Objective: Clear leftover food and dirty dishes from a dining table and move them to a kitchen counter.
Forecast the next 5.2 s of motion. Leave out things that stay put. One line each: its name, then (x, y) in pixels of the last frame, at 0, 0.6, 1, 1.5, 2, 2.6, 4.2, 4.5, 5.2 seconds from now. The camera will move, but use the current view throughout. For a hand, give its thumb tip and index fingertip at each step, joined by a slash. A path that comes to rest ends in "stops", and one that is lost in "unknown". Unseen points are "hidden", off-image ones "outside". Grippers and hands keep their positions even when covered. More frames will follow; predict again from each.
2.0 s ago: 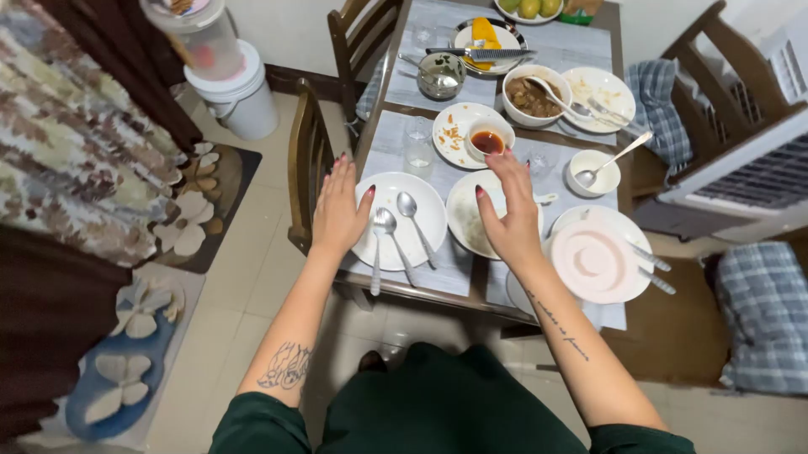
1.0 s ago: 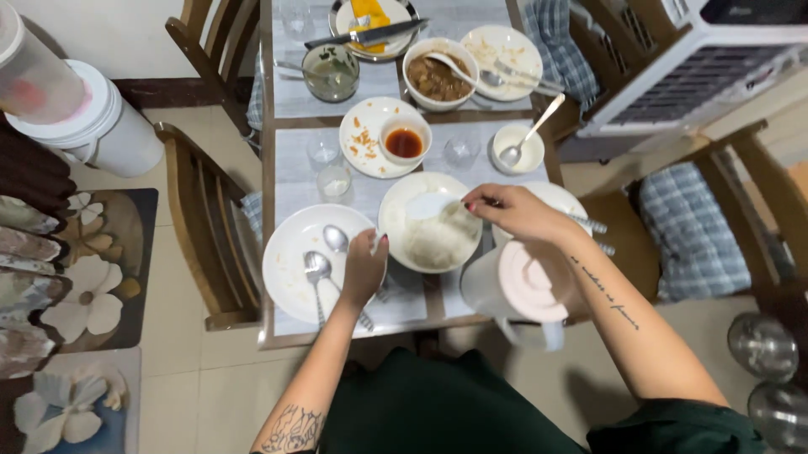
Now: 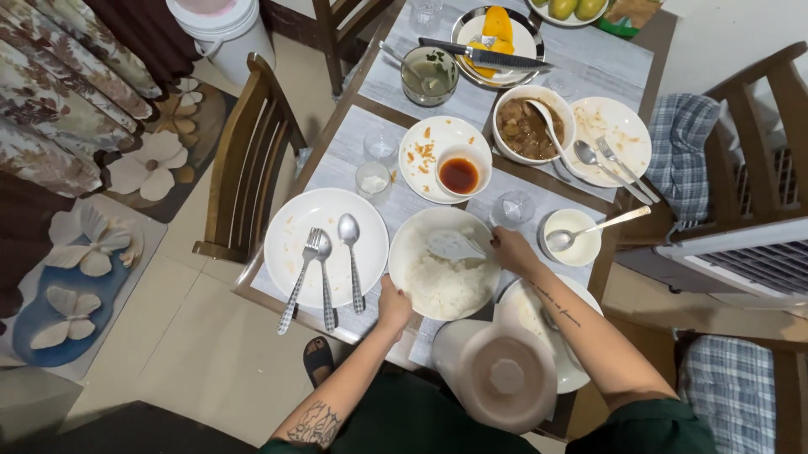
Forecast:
white rice serving bowl: (444, 264) (417, 221) (246, 212) outside outside outside hidden outside outside
white plastic rice paddle: (460, 246) (460, 246) (269, 190) outside outside hidden hidden hidden hidden
left hand: (402, 292)/(400, 280) (344, 228)/(345, 211) (89, 243)/(139, 209) outside outside outside unknown
right hand: (493, 240)/(493, 238) (490, 214)/(489, 213) (340, 184)/(346, 186) (12, 223)/(27, 231) outside outside outside outside outside

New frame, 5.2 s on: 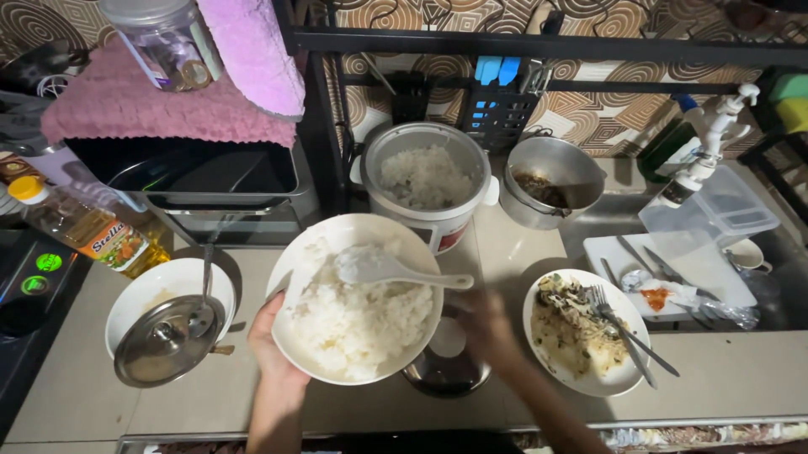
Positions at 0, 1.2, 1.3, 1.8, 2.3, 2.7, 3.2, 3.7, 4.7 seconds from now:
white rice serving bowl: (355, 299) (354, 266) (356, 264) (373, 247) (389, 227) (392, 228) (380, 213) (368, 188) (341, 170)
white plastic rice paddle: (394, 270) (394, 270) (394, 270) (394, 270) (394, 270) (394, 270) (394, 270) (394, 270) (305, 155)
left hand: (278, 299)/(305, 281) (280, 269)/(305, 258) (283, 265)/(308, 254) (298, 221)/(326, 213) (320, 184)/(355, 185) (328, 181)/(362, 188) (312, 182)/(342, 178) (305, 178)/(322, 166) (307, 171)/(311, 163)
right hand: (462, 318)/(458, 301) (410, 124)/(419, 120) (412, 121)/(419, 119) (394, 137)/(401, 136) (385, 149)/(393, 131) (388, 151)/(396, 144) (514, 166)/(525, 140) (507, 192)/(502, 160) (426, 224)/(421, 207)

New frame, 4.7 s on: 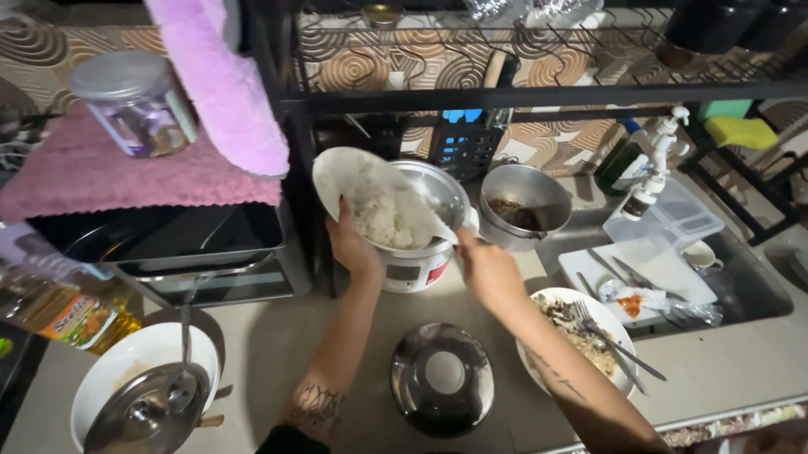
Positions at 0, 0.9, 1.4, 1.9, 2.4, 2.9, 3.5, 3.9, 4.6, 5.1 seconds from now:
white rice serving bowl: (372, 202) (361, 194) (355, 190) (353, 191) (346, 194) (348, 197) (352, 192) (362, 194) (346, 185) (349, 184)
white plastic rice paddle: (420, 212) (429, 181) (414, 199) (420, 174) (407, 218) (385, 192) (380, 185) (408, 190) (397, 175) (399, 207)
left hand: (340, 205)/(340, 195) (337, 175)/(343, 182) (332, 170)/(343, 179) (328, 168)/(341, 180) (331, 168)/(335, 177) (313, 171)/(330, 188) (310, 164)/(342, 179) (317, 167)/(344, 186) (313, 168)/(328, 178) (314, 170)/(328, 177)
right hand: (466, 252)/(460, 235) (461, 211)/(455, 196) (441, 236)/(424, 211) (457, 224)/(448, 206) (424, 260)/(409, 234) (405, 226)/(400, 212) (392, 231)/(393, 213) (411, 217)/(411, 197) (407, 204)/(410, 197) (428, 248)/(421, 229)

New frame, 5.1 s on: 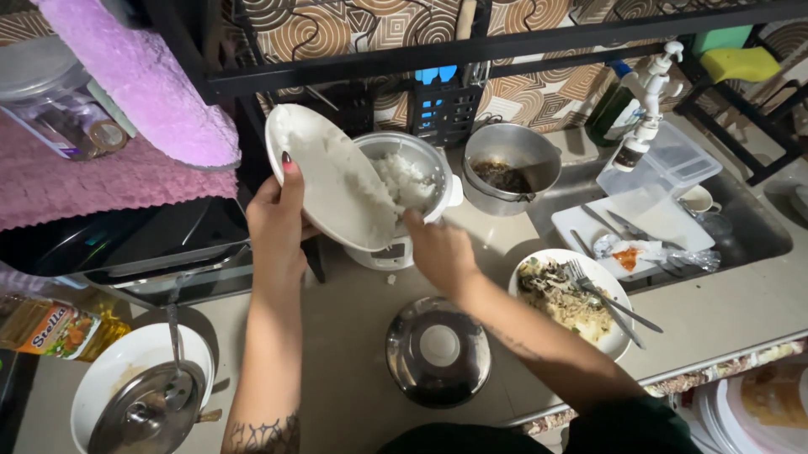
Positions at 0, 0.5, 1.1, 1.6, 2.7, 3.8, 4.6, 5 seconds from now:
white rice serving bowl: (331, 178) (328, 183) (321, 177) (313, 183) (307, 332) (280, 356) (301, 346) (287, 355)
white plastic rice paddle: (385, 202) (371, 166) (375, 184) (374, 189) (315, 345) (297, 367) stops
left hand: (290, 167)/(308, 170) (286, 173)/(307, 175) (281, 177)/(301, 179) (274, 189)/(300, 190) (234, 356)/(263, 326) (212, 363)/(233, 348) (228, 364)/(249, 357) (249, 369)/(236, 375)
right hand: (423, 237)/(415, 217) (409, 208)/(406, 183) (412, 223)/(413, 201) (424, 223)/(421, 203) (365, 357)/(354, 335) (378, 270)/(373, 262) (326, 342)/(311, 334) (312, 352)/(284, 332)

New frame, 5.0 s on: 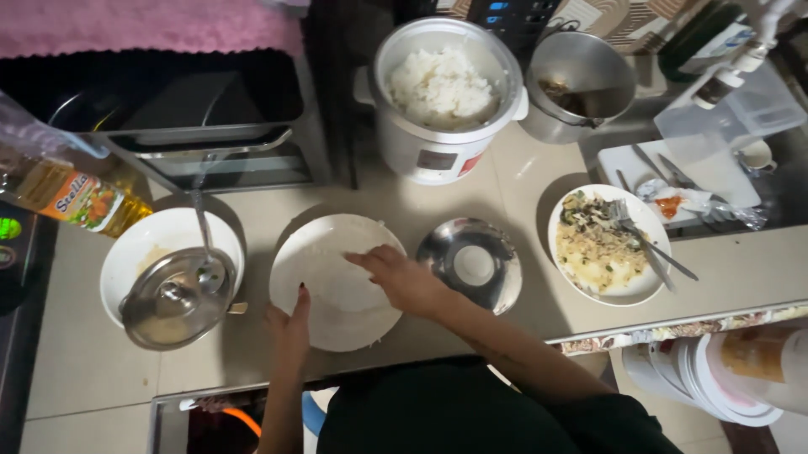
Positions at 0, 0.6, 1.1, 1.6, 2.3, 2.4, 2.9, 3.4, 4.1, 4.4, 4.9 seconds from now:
white rice serving bowl: (338, 282) (329, 282) (329, 282) (329, 282) (329, 282) (329, 282) (329, 282) (411, 255) (512, 233) stops
steel rice cooker lid with white knob: (470, 266) (470, 266) (522, 269) (484, 110) (443, 76) (444, 78) (500, 36) (500, 36) (500, 36) (500, 36) hidden
left hand: (303, 292)/(287, 296) (354, 274)/(319, 255) (462, 261)/(440, 228) (430, 120)/(399, 85) (418, 77)/(387, 51) (415, 85)/(388, 56) (313, 215)/(292, 210) (355, 227)/(343, 228) (464, 219)/(454, 195) (514, 265)/(518, 234) (668, 434)/(686, 426)
right hand: (377, 285)/(351, 263) (409, 281)/(412, 251) (489, 256)/(498, 230) (471, 94)/(484, 66) (438, 61)/(449, 34) (442, 62)/(458, 31) (434, 241)/(430, 235) (478, 254)/(473, 260) (551, 252)/(564, 233) (560, 286)/(585, 264) outside

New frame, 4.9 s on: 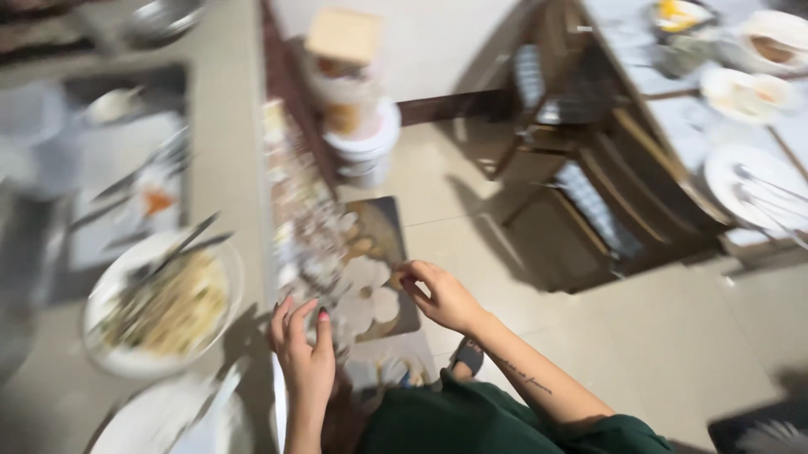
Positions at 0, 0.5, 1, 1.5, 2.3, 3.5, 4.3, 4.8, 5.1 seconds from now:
spoon with checkered handle: hidden (802, 210) (802, 210) (802, 210) (802, 210) outside (793, 202) (771, 210) (751, 224)
fork and spoon pair with checkered handles: hidden (794, 241) (794, 241) (794, 241) (794, 241) (787, 231) (793, 217) (793, 212) (776, 223)
left hand: (325, 317)/(315, 304) (572, 231)/(568, 217) (741, 183)/(743, 175) outside (803, 229)/(780, 230) (789, 224)/(789, 232) (798, 215)/(791, 213) (801, 209)/(797, 211) (786, 224)/(782, 223)
right hand: (407, 288)/(397, 270) (668, 249)/(671, 231) outside outside outside outside outside outside outside

